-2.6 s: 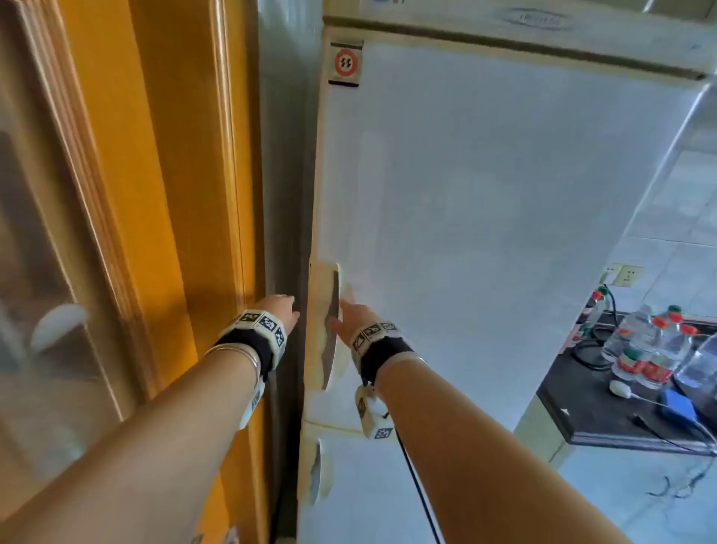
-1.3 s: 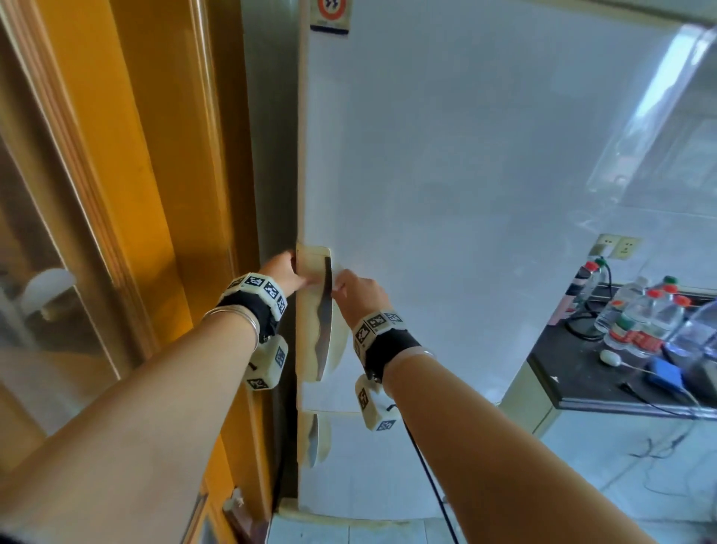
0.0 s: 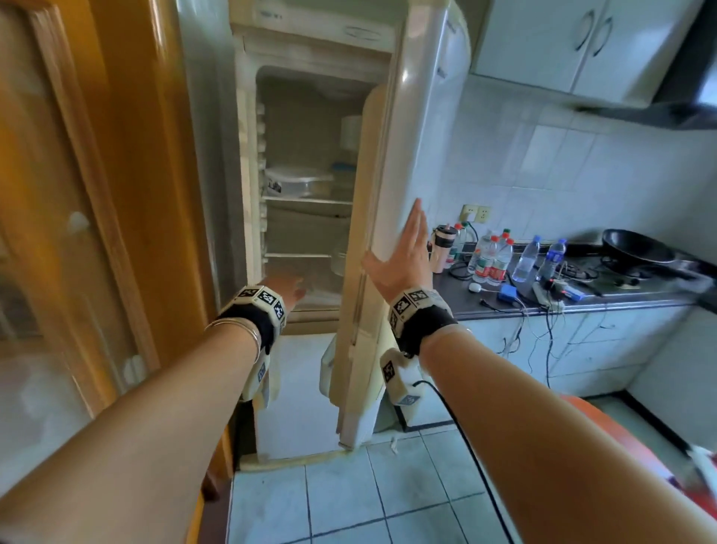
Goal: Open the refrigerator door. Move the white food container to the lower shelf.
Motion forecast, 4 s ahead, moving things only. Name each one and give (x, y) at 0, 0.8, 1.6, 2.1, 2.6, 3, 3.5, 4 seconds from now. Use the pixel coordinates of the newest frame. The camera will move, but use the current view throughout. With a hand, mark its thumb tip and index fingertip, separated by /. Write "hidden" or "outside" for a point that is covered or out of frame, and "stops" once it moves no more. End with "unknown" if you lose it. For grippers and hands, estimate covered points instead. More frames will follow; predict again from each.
white upper refrigerator door: (394, 224) (495, 235) (473, 217) stops
left hand: (305, 283)/(299, 271) (395, 321)/(387, 305) (326, 306)/(325, 295) (293, 284)/(295, 276) (303, 236)/(302, 231) (292, 174)/(294, 170) (285, 173)/(281, 174) (288, 173)/(283, 171)
right hand: (369, 251)/(419, 199) (616, 285)/(615, 282) (396, 305)/(398, 296) (344, 298)/(347, 294) (336, 245)/(336, 244) (325, 179)/(326, 184) (316, 170)/(328, 172) (321, 172)/(330, 175)

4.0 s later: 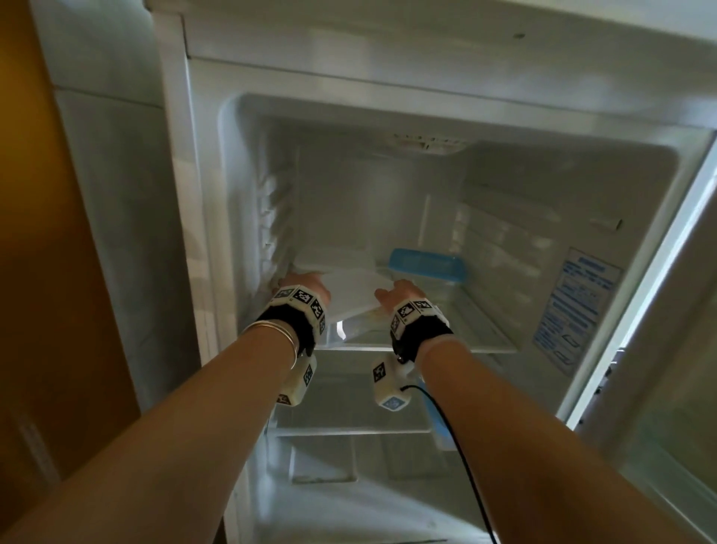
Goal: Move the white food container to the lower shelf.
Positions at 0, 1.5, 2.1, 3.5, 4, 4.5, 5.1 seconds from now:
white food container with label: (348, 298) (379, 369) (361, 444) (325, 392) (321, 390) (328, 395) (328, 395)
left hand: (320, 293)/(312, 284) (348, 359)/(323, 363) (321, 440)/(297, 441) (311, 388)/(298, 370) (300, 385)/(295, 371) (318, 389)/(311, 372) (327, 347)/(332, 346)
right hand: (380, 292)/(396, 289) (414, 355)/(417, 354) (398, 434)/(402, 428) (336, 393)/(347, 376) (332, 386)/(350, 368) (348, 382)/(361, 369) (363, 361)/(373, 356)

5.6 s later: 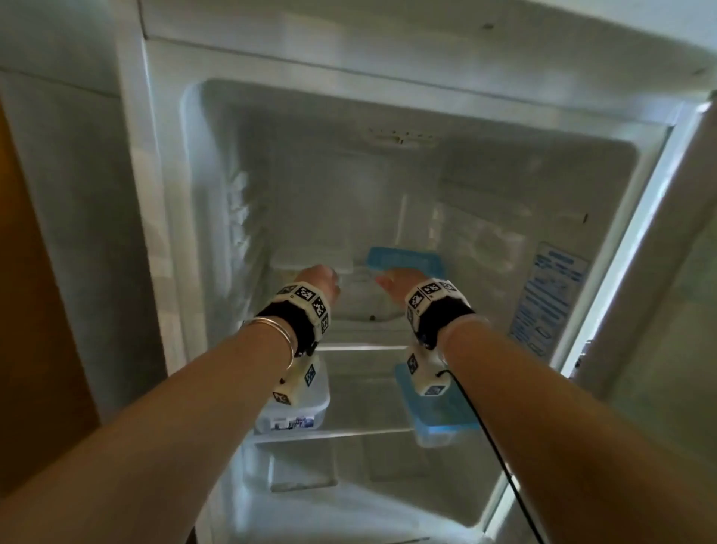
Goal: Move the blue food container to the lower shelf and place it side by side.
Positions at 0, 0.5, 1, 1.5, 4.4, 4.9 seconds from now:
blue-lidded food container: (406, 264) (403, 270) (403, 275) (397, 275) (449, 297) (449, 297)
left hand: (332, 283)/(328, 280) (386, 261)/(373, 252) (385, 264)/(373, 262) (374, 264)/(363, 259) (305, 261)/(291, 254) (297, 271)/(282, 263)
right hand: (380, 279)/(389, 277) (424, 262)/(430, 262) (423, 272)/(438, 273) (418, 273)/(431, 266) (344, 254)/(356, 249) (322, 262)/(338, 250)

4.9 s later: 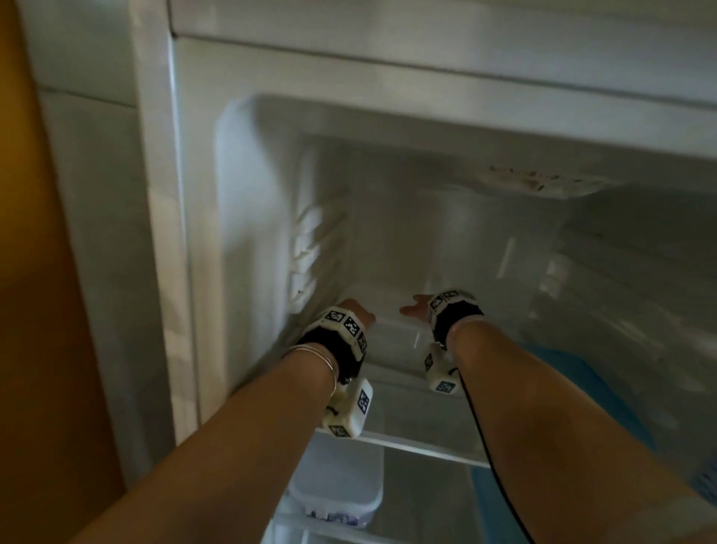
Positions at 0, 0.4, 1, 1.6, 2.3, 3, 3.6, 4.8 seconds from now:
plain white food container: (387, 314) (384, 325) (381, 379) (352, 461) outside (347, 519) (354, 471) (352, 480)
left hand: (367, 320)/(352, 306) (365, 323)/(347, 321) (364, 358)/(337, 346) (354, 413)/(327, 375) outside/(320, 481) (346, 507)/(307, 453) (340, 447)/(309, 419) (338, 453)/(324, 429)
right hand: (398, 311)/(419, 297) (392, 319)/(424, 305) (383, 354)/(420, 356) (392, 413)/(424, 402) outside/(455, 534) (392, 504)/(401, 494) (375, 462)/(378, 451) (379, 454)/(391, 446)

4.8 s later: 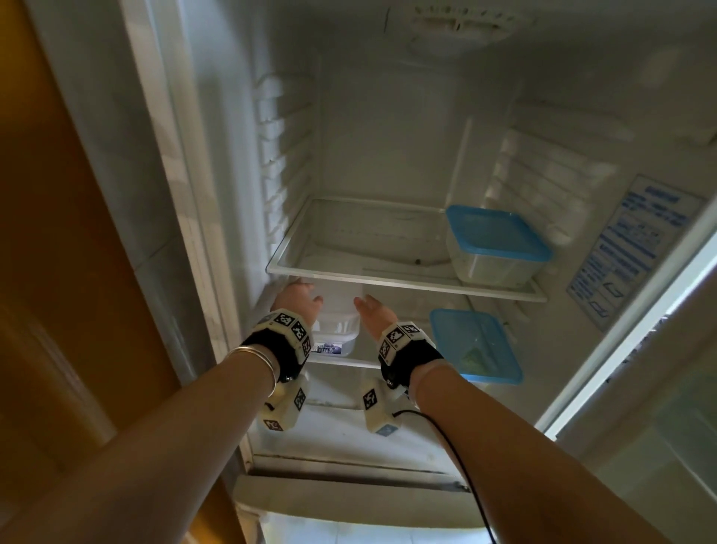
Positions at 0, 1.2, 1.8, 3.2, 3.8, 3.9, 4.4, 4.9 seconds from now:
blue-lidded food container: (496, 246) (492, 242) (482, 241) (398, 350) (394, 353) (393, 353) (389, 345) (389, 341)
left hand: (320, 296)/(309, 285) (481, 239)/(462, 253) (467, 236)/(454, 253) (369, 360)/(364, 360) (371, 359)/(363, 363) (369, 358)/(365, 361) (366, 353)/(361, 356) (376, 367)/(372, 342)
right hand: (353, 297)/(365, 298) (542, 246)/(552, 253) (508, 238)/(531, 246) (416, 367)/(448, 365) (409, 361)/(440, 357) (406, 360)/(437, 356) (383, 377)/(421, 347) (383, 376)/(400, 344)

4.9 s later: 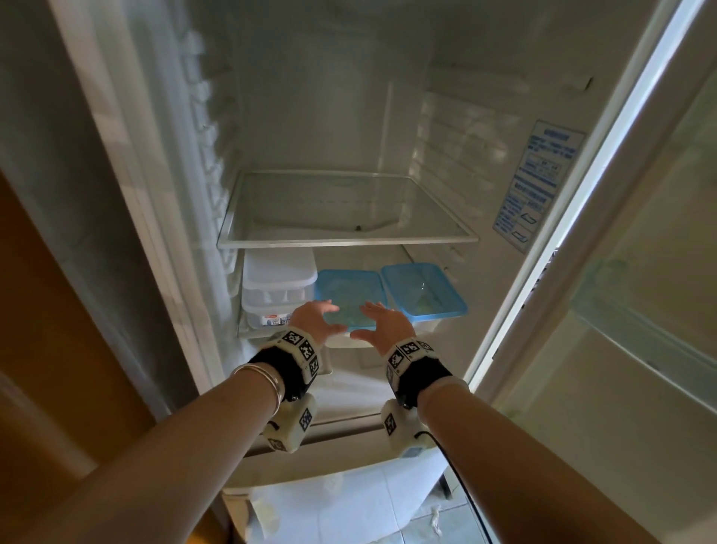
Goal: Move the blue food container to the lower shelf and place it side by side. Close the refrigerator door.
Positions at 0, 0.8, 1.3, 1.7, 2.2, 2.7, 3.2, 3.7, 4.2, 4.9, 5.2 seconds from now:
white upper refrigerator door: (644, 320) (644, 320) (644, 320) (644, 320) (644, 320) (644, 320) (644, 320) (644, 320) (644, 320) outside outside
blue-lidded food container: (350, 302) (347, 280) (349, 279) (347, 279) (347, 278) (348, 279) (348, 292) stops
blue-lidded food container: (425, 295) (425, 295) (423, 291) (418, 286) (411, 276) (412, 278) (413, 286) stops
left hand: (345, 324)/(335, 304) (337, 303)/(337, 286) (362, 300)/(354, 288) (370, 298)/(358, 282) (370, 296)/(359, 280) (367, 302)/(357, 288) (364, 387)/(358, 360) outside/(373, 523) outside outside outside
right hand: (351, 331)/(361, 302) (351, 307)/(354, 280) (403, 307)/(408, 290) (398, 316)/(403, 287) (393, 302)/(397, 274) (396, 301)/(404, 279) (411, 397)/(416, 372) outside/(454, 538) outside outside outside

